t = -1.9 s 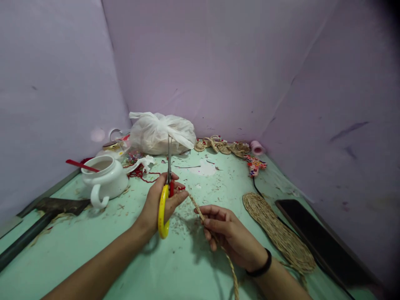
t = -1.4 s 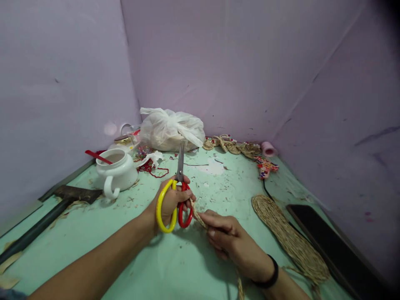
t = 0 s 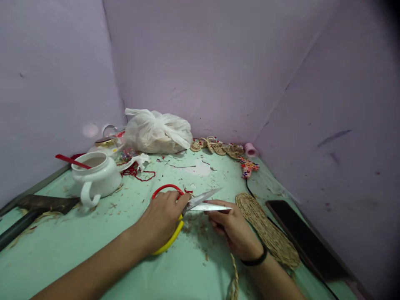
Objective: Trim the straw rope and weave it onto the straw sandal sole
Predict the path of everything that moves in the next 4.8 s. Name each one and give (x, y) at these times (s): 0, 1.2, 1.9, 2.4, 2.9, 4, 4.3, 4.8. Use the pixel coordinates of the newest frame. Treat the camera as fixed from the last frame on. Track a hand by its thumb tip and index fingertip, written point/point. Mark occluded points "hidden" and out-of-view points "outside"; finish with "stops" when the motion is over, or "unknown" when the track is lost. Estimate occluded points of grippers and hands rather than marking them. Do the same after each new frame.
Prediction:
red and yellow handled scissors: (182, 211) (179, 207) (170, 194) (172, 193) (172, 195) (184, 207) (184, 207) (180, 204)
braided straw rope: (230, 248) (235, 243) (228, 244) (213, 236) (188, 219) (234, 241) (234, 244) (232, 241)
left hand: (175, 212)/(191, 201) (170, 212)/(182, 207) (184, 198)/(180, 196) (185, 200)/(181, 193) (185, 198)/(184, 191) (175, 210)/(186, 200) (174, 210)/(186, 204) (181, 206)/(184, 206)
right hand: (205, 213)/(201, 206) (211, 215)/(204, 207) (203, 208)/(200, 210) (194, 222)/(191, 224) (191, 221)/(189, 229) (212, 209)/(208, 200) (212, 211)/(207, 202) (211, 203)/(209, 201)

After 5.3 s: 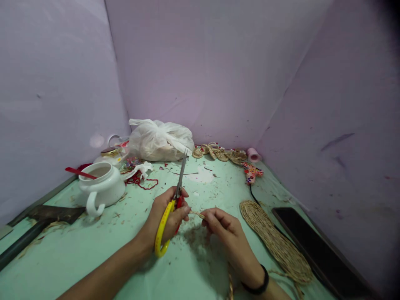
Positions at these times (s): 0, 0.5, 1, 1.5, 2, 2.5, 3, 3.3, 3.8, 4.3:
red and yellow handled scissors: (175, 198) (181, 210) (185, 214) (185, 215) (185, 216) (168, 197) (155, 191) stops
braided straw rope: (216, 232) (225, 245) (228, 246) (230, 247) (230, 251) (226, 243) (224, 236) (218, 243) (189, 234) (196, 215)
left hand: (191, 207)/(186, 198) (179, 215)/(189, 207) (175, 216)/(188, 208) (176, 218)/(189, 208) (175, 220)/(188, 210) (166, 201)/(171, 198) (157, 190)/(155, 181) (196, 213)/(193, 205) (189, 204)/(183, 208) (195, 207)/(198, 207)
right hand: (205, 213)/(201, 222) (209, 210)/(205, 215) (213, 216)/(206, 208) (212, 216)/(205, 208) (209, 217)/(203, 210) (216, 207)/(210, 203) (214, 206)/(209, 203) (203, 213)/(198, 211) (191, 236)/(193, 248) (195, 214)/(194, 227)

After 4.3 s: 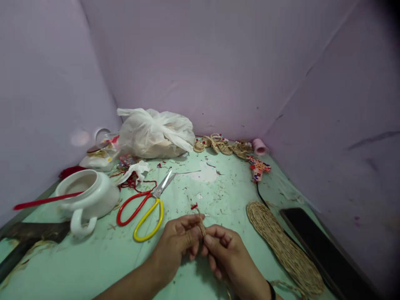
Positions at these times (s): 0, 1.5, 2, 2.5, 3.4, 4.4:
braided straw rope: (204, 232) (189, 237) (187, 234) (194, 237) (204, 231) (235, 206)
left hand: (202, 225)/(204, 219) (160, 191)/(160, 192) (154, 188)/(155, 189) (198, 226)/(197, 225) (184, 208)/(182, 209) (137, 214)/(139, 198)
right hand: (203, 233)/(201, 245) (204, 271)/(196, 268) (202, 264)/(199, 267) (208, 251)/(198, 251) (207, 256)/(202, 250) (239, 219)/(230, 211)

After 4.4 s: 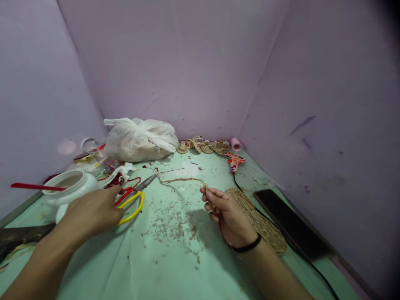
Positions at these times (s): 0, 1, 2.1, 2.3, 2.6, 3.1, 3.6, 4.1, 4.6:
red and yellow handled scissors: (130, 193) (154, 204) (171, 209) (170, 211) (170, 210) (170, 212) (117, 189) (122, 204) (122, 204)
braided straw rope: (204, 184) (195, 199) (184, 193) (184, 195) (185, 197) (184, 197) (198, 193) (191, 202) (178, 214)
left hand: (122, 207)/(125, 194) (159, 218)/(155, 197) (162, 218)/(177, 201) (161, 216)/(175, 201) (161, 216)/(173, 202) (159, 219)/(173, 206) (118, 192)/(114, 195) (164, 197)/(163, 206) (174, 193)/(174, 200)
right hand: (205, 192)/(202, 191) (196, 203)/(195, 203) (198, 210)/(193, 204) (198, 210)/(193, 204) (198, 213)/(194, 206) (200, 212)/(196, 208) (202, 201)/(200, 196) (199, 222)/(189, 198) (182, 228)/(179, 232)

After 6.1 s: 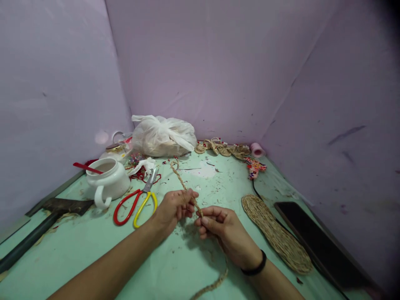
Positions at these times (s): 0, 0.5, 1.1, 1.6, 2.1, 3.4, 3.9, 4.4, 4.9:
braided straw rope: (199, 211) (196, 210) (193, 221) (189, 211) (188, 212) (192, 218) (192, 221) (182, 212) (191, 217)
left hand: (195, 191)/(197, 194) (187, 188)/(185, 192) (191, 191)/(187, 198) (180, 179)/(177, 188) (181, 181)/(178, 191) (196, 203)/(193, 209) (195, 202)/(188, 208) (176, 176)/(173, 181) (196, 203)/(193, 205)
right hand: (199, 220)/(199, 217) (205, 218)/(196, 218) (194, 240)/(188, 247) (194, 226)/(188, 222) (193, 229)/(187, 226) (196, 219)/(188, 226) (189, 235)/(187, 242) (188, 243)/(182, 240) (191, 234)/(184, 235)

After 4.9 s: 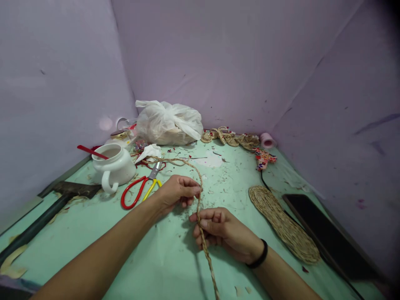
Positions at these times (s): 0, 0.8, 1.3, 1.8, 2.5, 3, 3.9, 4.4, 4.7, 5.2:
red and yellow handled scissors: (150, 179) (152, 179) (155, 180) (173, 186) (200, 194) (199, 194) (165, 192) (146, 190) stops
braided straw rope: (199, 204) (213, 193) (224, 181) (222, 185) (212, 178) (212, 179) (230, 179) (226, 191) (218, 192) (205, 198)
left hand: (204, 191)/(200, 193) (152, 191)/(150, 185) (152, 185)/(154, 172) unknown
right hand: (199, 221)/(191, 221) (207, 200)/(205, 196) (223, 188)/(221, 185) (221, 192)/(221, 190) (220, 199)/(216, 192) (222, 203)/(220, 194) (235, 184)/(229, 179) (232, 193)/(221, 182) (222, 198)/(211, 200) (207, 209)/(207, 216)

